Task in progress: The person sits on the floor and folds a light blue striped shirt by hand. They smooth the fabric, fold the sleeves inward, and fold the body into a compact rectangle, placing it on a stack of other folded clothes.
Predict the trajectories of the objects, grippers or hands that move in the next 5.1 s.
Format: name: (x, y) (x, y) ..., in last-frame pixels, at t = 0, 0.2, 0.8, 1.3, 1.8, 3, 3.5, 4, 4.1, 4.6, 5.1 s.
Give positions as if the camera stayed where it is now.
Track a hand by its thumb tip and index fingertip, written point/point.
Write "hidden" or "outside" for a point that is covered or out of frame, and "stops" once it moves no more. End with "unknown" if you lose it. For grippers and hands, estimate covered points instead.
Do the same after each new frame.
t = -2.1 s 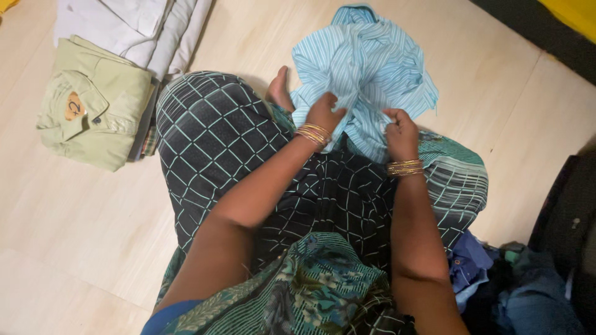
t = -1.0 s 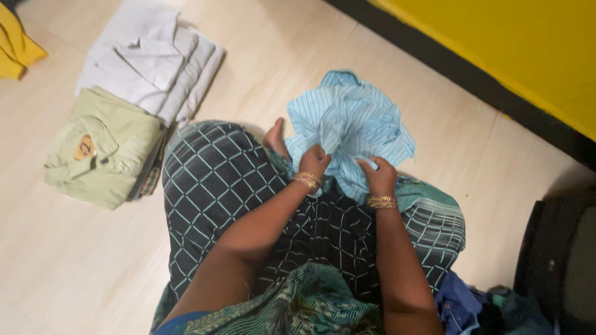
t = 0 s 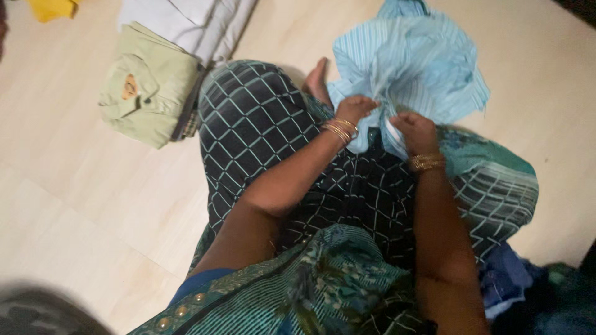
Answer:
light blue striped shirt: (406, 70) (403, 73) (409, 68) (403, 66) (401, 67) (404, 67) (402, 64) (400, 66) (404, 61) (371, 46) (383, 61)
left hand: (375, 105)/(374, 109) (376, 110)/(372, 112) (382, 110)/(375, 108) (378, 106)/(374, 108) (375, 110)/(372, 112) (367, 111)/(366, 112) (371, 108)/(369, 114) (369, 105)/(367, 112) (371, 105)/(369, 112) outside (336, 27)/(328, 19)
right hand: (395, 123)/(395, 123) (411, 104)/(412, 109) (406, 107)/(409, 106) (388, 109)/(388, 106) (392, 113)/(387, 112) (375, 120)/(381, 110) (375, 115)/(380, 106) (374, 111)/(375, 104) (381, 109)/(378, 104) (468, 93)/(470, 88) (414, 113)/(432, 110)

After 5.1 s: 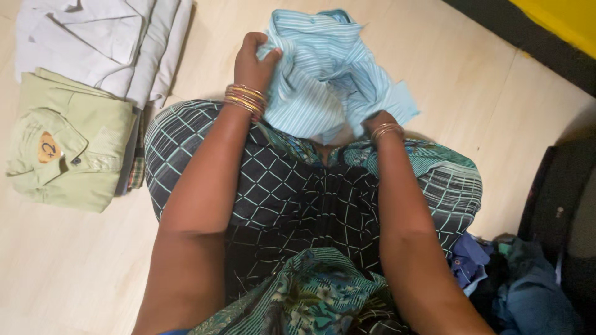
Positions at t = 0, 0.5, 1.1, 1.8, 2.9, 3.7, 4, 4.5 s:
light blue striped shirt: (326, 76) (313, 74) (300, 81) (306, 79) (314, 78) (309, 77) stops
left hand: (274, 50)/(264, 42) (344, 121)/(332, 97) (312, 92)/(318, 101) (335, 122)/(330, 110) (335, 124)/(343, 126) (328, 119)/(331, 122) stops
right hand: (363, 120)/(379, 115) (402, 73)/(384, 68) (353, 128)/(346, 127) (351, 119)/(345, 120) (348, 126)/(357, 112) (362, 120)/(365, 114) (357, 121)/(361, 115) (344, 125)/(348, 119)

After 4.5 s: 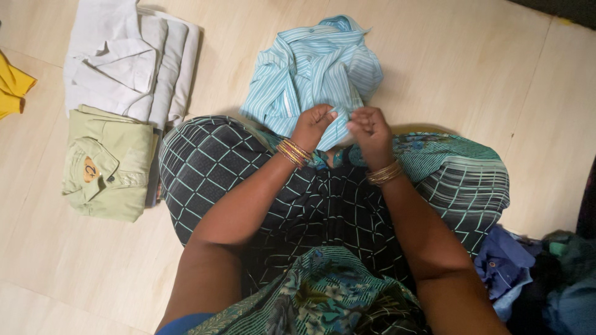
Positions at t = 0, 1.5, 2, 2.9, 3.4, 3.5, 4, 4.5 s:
left hand: (335, 115)/(338, 119) (334, 114)/(337, 117) (340, 124)/(343, 122) (333, 123)/(338, 122) (338, 128)/(339, 123) (340, 129)/(341, 123) (345, 130)/(343, 125) (345, 128)/(344, 125)
right hand: (353, 122)/(357, 114) (364, 120)/(365, 118) (352, 125)/(353, 126) (348, 128)/(347, 125) (347, 127)/(346, 129) (347, 126)/(345, 131) (349, 129)/(349, 127) (351, 128)/(353, 127)

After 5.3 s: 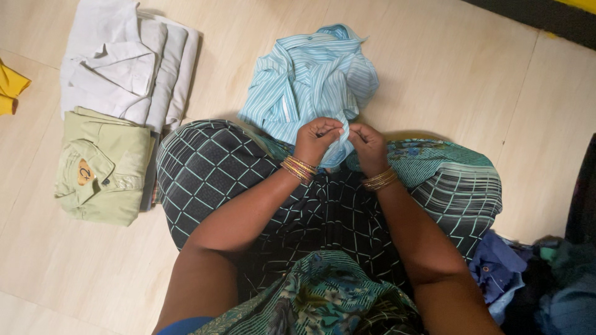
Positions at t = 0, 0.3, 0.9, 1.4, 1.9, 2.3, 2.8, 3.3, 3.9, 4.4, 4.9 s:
light blue striped shirt: (310, 89) (309, 90) (311, 90) (311, 87) (311, 88) (311, 85) (309, 90) (310, 87) (310, 87) (311, 88) (322, 85)
left hand: (340, 133)/(340, 127) (342, 134)/(342, 126) (338, 129)/(341, 130) (338, 129)/(339, 128) (331, 128)/(337, 127) (333, 129)/(334, 129) (332, 129)/(333, 131) (330, 129)/(334, 130) (329, 126)/(325, 125) (327, 125)/(331, 118) (287, 108)/(261, 97)
right hand: (348, 133)/(344, 129) (350, 134)/(348, 128) (350, 132)/(350, 127) (350, 132)/(350, 129) (345, 132)/(345, 131) (340, 134)/(338, 129) (344, 132)/(342, 131) (356, 124)/(353, 126) (335, 137)/(339, 116) (357, 123)/(358, 115) (420, 105)/(440, 86)

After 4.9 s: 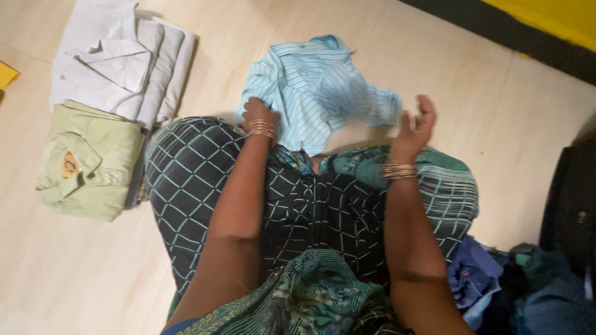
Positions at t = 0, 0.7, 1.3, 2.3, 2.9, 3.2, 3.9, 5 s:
light blue striped shirt: (313, 91) (309, 90) (375, 95) (371, 104) (373, 100) (372, 100) (369, 101) (365, 101)
left hand: (278, 112)/(253, 100) (270, 106)/(267, 104) (306, 123)/(294, 108) (273, 81)/(294, 81) (319, 142)/(325, 140) (290, 114)/(289, 107) (311, 126)/(313, 112) (325, 142)/(313, 108)
right hand: (403, 115)/(422, 99) (324, 137)/(335, 113) (470, 105)/(471, 102) (311, 145)/(306, 138) (337, 122)/(324, 109) (324, 136)/(324, 117) (315, 143)/(317, 125) (346, 129)/(343, 109)

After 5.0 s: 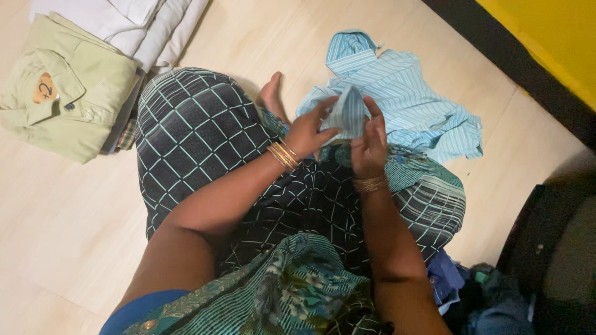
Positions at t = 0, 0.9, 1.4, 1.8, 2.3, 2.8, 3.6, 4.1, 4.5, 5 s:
left hand: (340, 132)/(335, 94) (326, 126)/(333, 114) (326, 130)/(331, 122) (324, 130)/(331, 125) (323, 139)/(331, 139) (327, 136)/(329, 131) (315, 117)/(319, 113) (324, 132)/(325, 128) (328, 139)/(329, 137) (333, 149)/(335, 145)
right hand: (366, 124)/(367, 103) (348, 128)/(353, 109) (341, 139)/(341, 130) (364, 131)/(349, 120) (363, 129)/(356, 122) (361, 137)/(357, 115) (362, 140)/(350, 131) (372, 138)/(371, 128) (380, 147)/(379, 146) (352, 143)/(356, 132)

